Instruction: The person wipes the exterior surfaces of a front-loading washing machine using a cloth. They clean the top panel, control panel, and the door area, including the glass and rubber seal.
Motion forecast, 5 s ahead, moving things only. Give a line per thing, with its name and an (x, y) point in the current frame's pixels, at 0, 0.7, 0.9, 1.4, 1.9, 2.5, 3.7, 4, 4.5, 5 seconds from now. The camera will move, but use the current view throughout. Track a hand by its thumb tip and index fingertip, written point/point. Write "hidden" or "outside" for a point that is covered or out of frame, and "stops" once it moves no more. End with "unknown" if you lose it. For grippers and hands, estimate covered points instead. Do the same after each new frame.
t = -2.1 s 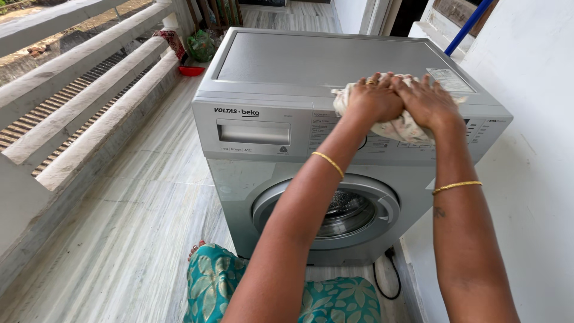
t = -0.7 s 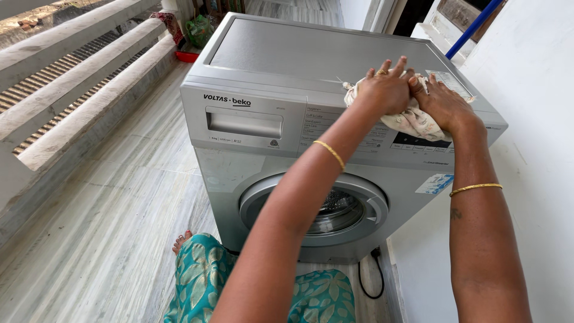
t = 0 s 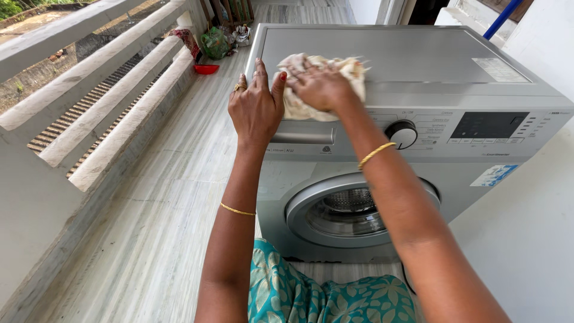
off-white cleaning cloth: (319, 86) (511, 101) (492, 94) (322, 96) (361, 153) (340, 152) (342, 128) (307, 135) (323, 114) (340, 120)
left hand: (278, 76)/(258, 65) (267, 84)/(260, 84) (265, 81)/(261, 81) (269, 77)/(264, 76) (266, 80)/(262, 79) (270, 83)/(265, 84) (325, 131)/(326, 113) (273, 106)/(260, 87) (262, 101)/(263, 87) (255, 103)/(257, 92)
right hand: (289, 81)/(289, 64) (491, 88)/(489, 82) (462, 81)/(457, 76) (290, 95)/(295, 82) (335, 164)/(338, 142) (323, 162)/(325, 147) (331, 137)/(336, 113) (277, 155)/(280, 132) (296, 133)/(308, 102) (325, 137)/(328, 113)

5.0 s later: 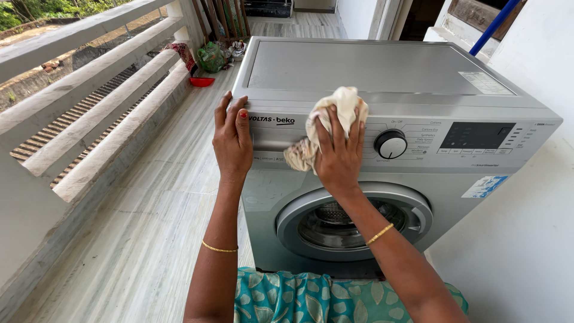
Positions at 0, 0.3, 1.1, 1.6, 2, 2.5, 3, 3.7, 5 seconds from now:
off-white cleaning cloth: (330, 126) (340, 147) (331, 154) (329, 144) (317, 158) (260, 148) (267, 121) (257, 128) (290, 105)
left hand: (242, 110)/(245, 98) (304, 176)/(295, 152) (344, 146)/(353, 140) (356, 149)/(358, 124) (343, 163)/(345, 142) (278, 152)/(265, 132) (285, 120)/(274, 97) (276, 127)/(263, 106) (310, 108)/(299, 83)
right hand: (316, 143)/(318, 119) (312, 170)/(321, 141) (398, 195)/(412, 178) (395, 198)/(407, 179) (396, 196)/(409, 177) (414, 196)/(434, 178) (413, 195)/(433, 177) (414, 195)/(435, 177) (424, 188)/(446, 169)

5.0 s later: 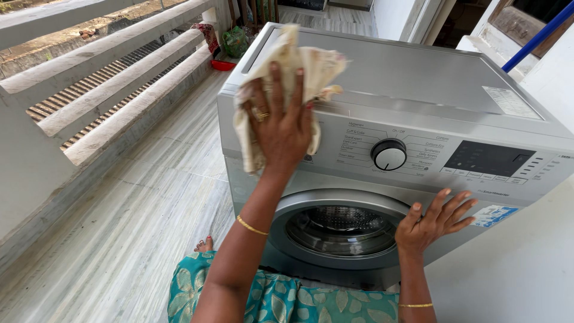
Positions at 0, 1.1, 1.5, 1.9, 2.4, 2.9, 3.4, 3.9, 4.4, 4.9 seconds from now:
off-white cleaning cloth: (285, 97) (307, 157) (272, 97) (337, 154) (267, 151) (336, 131) (319, 161) (337, 175) (462, 150) (509, 140)
left hand: (307, 102)/(296, 74) (328, 167)/(329, 147) (297, 108)/(286, 83) (356, 166)/(364, 146) (288, 162)/(282, 148) (316, 157)/(313, 125) (269, 166)/(236, 140) (270, 166)/(239, 139) (334, 152)/(324, 118) (354, 107)/(341, 99)
right hand: (420, 205)/(448, 188) (439, 142)/(472, 117) (438, 144)/(471, 120) (436, 145)/(470, 120) (438, 145)/(472, 120) (318, 162)/(330, 132) (305, 168)/(308, 145) (342, 183)/(330, 172) (423, 158)/(441, 144) (479, 140)/(517, 125)

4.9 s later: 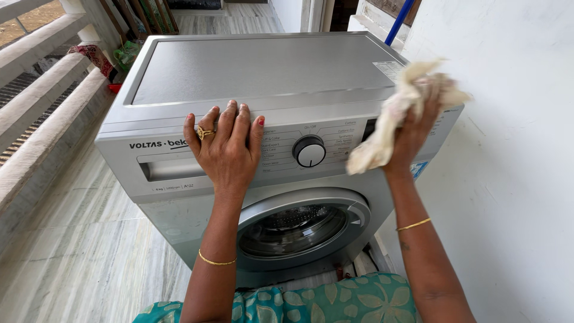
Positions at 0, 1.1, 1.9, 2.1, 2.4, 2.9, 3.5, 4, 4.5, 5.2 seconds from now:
off-white cleaning cloth: (404, 115) (421, 112) (370, 164) (410, 123) (366, 167) (357, 165) (386, 163) (383, 112) (381, 92) (202, 111)
left hand: (259, 117)/(244, 110) (260, 117)/(247, 111) (255, 117)/(244, 111) (254, 116)/(245, 110) (256, 117)/(245, 110) (261, 118)/(248, 111) (263, 117)/(251, 110) (262, 117)/(249, 109) (163, 109)/(154, 108) (191, 132)/(133, 94)
right hand: (382, 120)/(406, 102) (384, 126)/(398, 104) (354, 164)/(367, 146) (386, 126)/(409, 103) (351, 170)/(357, 150) (337, 175)/(342, 153) (365, 163)/(374, 143) (385, 99)/(390, 90) (365, 84)/(369, 68) (198, 114)/(184, 93)

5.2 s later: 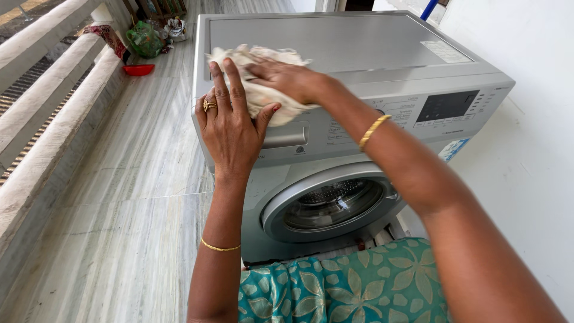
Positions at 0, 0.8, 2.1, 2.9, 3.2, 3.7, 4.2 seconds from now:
off-white cleaning cloth: (262, 84) (324, 21) (305, 79) (231, 72) (320, 89) (256, 120) (319, 144)
left hand: (278, 102)/(228, 65) (276, 95)/(249, 83) (347, 69)/(340, 54) (267, 64)/(263, 48) (356, 71)/(350, 58) (266, 122)/(258, 98) (342, 147)/(346, 129)
right hand: (259, 87)/(244, 67) (310, 4)/(310, 4) (356, 56)/(354, 43) (366, 53)/(366, 39) (367, 53)/(370, 35) (369, 56)/(368, 44) (368, 57)/(367, 49)

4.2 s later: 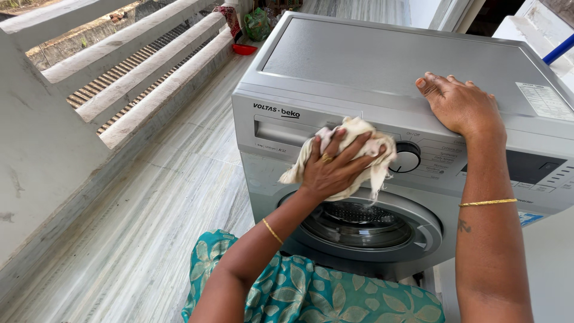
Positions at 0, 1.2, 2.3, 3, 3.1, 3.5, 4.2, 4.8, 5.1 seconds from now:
off-white cleaning cloth: (343, 158) (325, 138) (296, 107) (307, 108) (275, 100) (316, 104) (334, 110) (550, 142) (539, 129)
left hand: (367, 169)/(373, 152) (360, 133)/(362, 117) (317, 83)/(310, 82) (328, 88)/(322, 73) (289, 82)/(285, 66) (338, 86)/(331, 70) (288, 79)/(292, 71) (295, 81)/(299, 70) (293, 81)/(299, 70)
right hand: (418, 84)/(429, 77) (417, 86)/(428, 82) (419, 79)/(428, 76) (427, 83)/(432, 79) (429, 83)/(434, 79) (428, 82)/(435, 80) (299, 89)/(308, 79) (533, 116)/(520, 108) (509, 100)/(507, 94)

